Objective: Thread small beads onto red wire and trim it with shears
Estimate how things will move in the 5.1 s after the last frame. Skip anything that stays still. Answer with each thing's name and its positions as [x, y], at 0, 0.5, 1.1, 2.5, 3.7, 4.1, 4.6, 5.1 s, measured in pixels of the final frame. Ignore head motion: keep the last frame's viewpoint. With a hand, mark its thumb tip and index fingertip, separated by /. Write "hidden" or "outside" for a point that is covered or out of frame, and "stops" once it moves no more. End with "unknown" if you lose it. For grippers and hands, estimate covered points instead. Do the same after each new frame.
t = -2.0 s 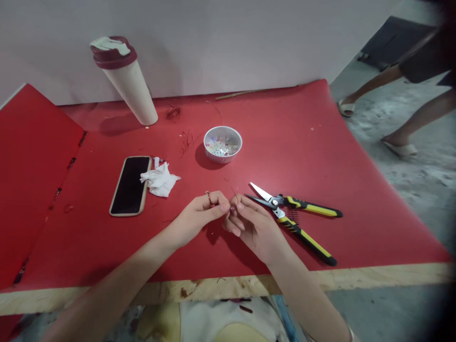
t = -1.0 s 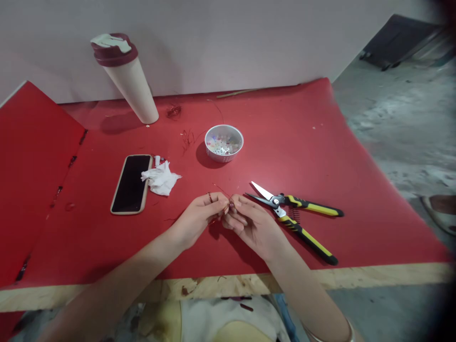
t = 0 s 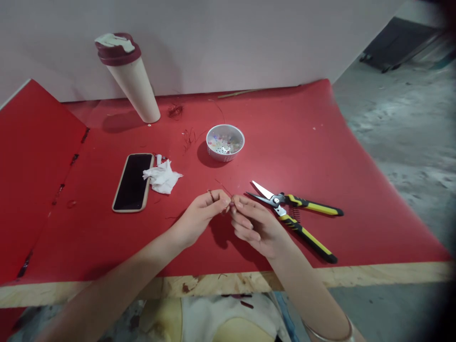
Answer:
right hand: [234, 203]/[241, 212] [234, 204]/[242, 213] [233, 202]/[238, 210] [230, 209]/[228, 194] [230, 211]/[241, 218] [230, 209]/[240, 216] [233, 205]/[237, 210] [234, 204]/[236, 210]

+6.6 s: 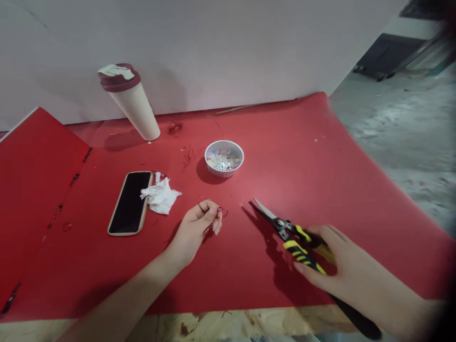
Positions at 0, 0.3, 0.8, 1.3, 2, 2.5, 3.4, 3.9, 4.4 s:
yellow and black shears: [296, 242] [291, 243] [268, 211] stops
thin red wire piece: [221, 211] [222, 210] [223, 213] [222, 214] [224, 216] [225, 218] [223, 220] [228, 224] [228, 221]
left hand: [218, 206]/[216, 217] [214, 204]/[216, 217] [216, 206]/[221, 219] [219, 209]/[218, 223] [219, 209]/[219, 225] [220, 210]/[218, 226] [221, 211]/[218, 228] [223, 216]/[222, 232] [224, 216]/[221, 229]
right hand: [298, 260]/[301, 242] [284, 250]/[282, 235] [235, 217]/[231, 216] [227, 212]/[226, 227] [222, 225]/[227, 226] [222, 226]/[227, 228] [227, 228]/[228, 229] [232, 222]/[236, 236] [232, 221]/[234, 234]

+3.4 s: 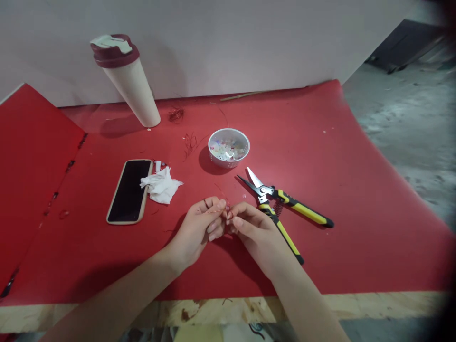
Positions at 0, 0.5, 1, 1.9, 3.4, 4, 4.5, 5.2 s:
thin red wire piece: [227, 211] [232, 215] [232, 212] [235, 209] [235, 213] stops
left hand: [225, 202]/[221, 218] [227, 206]/[226, 223] [229, 207]/[224, 220] [231, 206]/[228, 221] [235, 210]/[228, 225] stops
right hand: [231, 219]/[232, 220] [237, 213]/[240, 227] [237, 212]/[238, 225] [238, 209]/[238, 220] [238, 211]/[245, 224] [239, 210]/[242, 222] [239, 212]/[244, 224] [239, 215]/[244, 225]

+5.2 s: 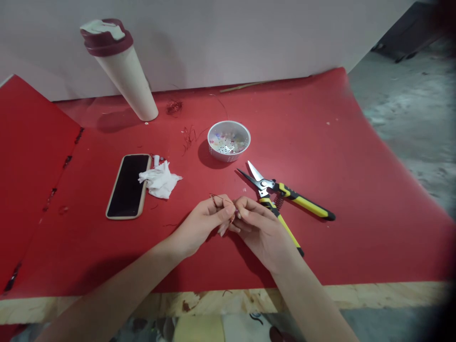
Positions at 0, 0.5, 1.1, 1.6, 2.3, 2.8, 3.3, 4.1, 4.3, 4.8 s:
left hand: [237, 204]/[228, 220] [236, 204]/[227, 220] [235, 204]/[228, 219] [233, 201]/[226, 215] [233, 202]/[228, 216] [230, 200]/[225, 212] [228, 199]/[224, 211] [219, 194]/[234, 189] [224, 202]/[240, 202] [224, 206]/[235, 213]
right hand: [239, 209]/[244, 218] [239, 208]/[244, 217] [238, 209]/[243, 217] [246, 198]/[240, 212] [243, 211]/[236, 218] [239, 206]/[234, 211] [242, 206]/[234, 208] [240, 211]/[231, 213] [236, 214]/[229, 216] [238, 217]/[231, 221]

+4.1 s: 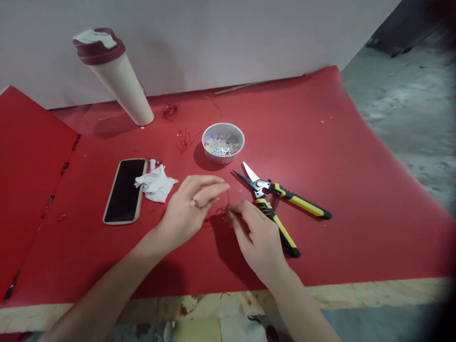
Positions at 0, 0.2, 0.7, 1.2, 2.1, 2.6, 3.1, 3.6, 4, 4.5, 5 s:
left hand: [213, 196]/[228, 192] [218, 205]/[234, 204] [219, 208]/[229, 215] [220, 212]/[220, 220] [219, 208]/[225, 204] [216, 206]/[221, 209] [210, 205]/[215, 214] [217, 211]/[223, 211] [218, 212]/[222, 212] [217, 213]/[221, 215] [218, 212]/[221, 219]

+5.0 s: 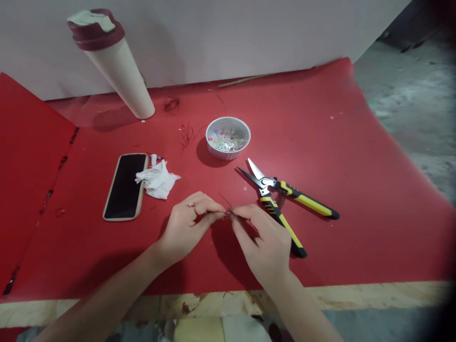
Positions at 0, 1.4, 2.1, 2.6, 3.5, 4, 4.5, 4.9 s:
left hand: [222, 211]/[225, 217] [216, 209]/[218, 222] [218, 213]/[220, 225] [219, 222]/[227, 228] [223, 222]/[226, 217] [220, 214]/[224, 217] stops
right hand: [237, 215]/[231, 219] [230, 218]/[225, 214] [225, 223]/[221, 226] [233, 220]/[226, 227] [234, 220]/[235, 240] [230, 216]/[239, 243] stops

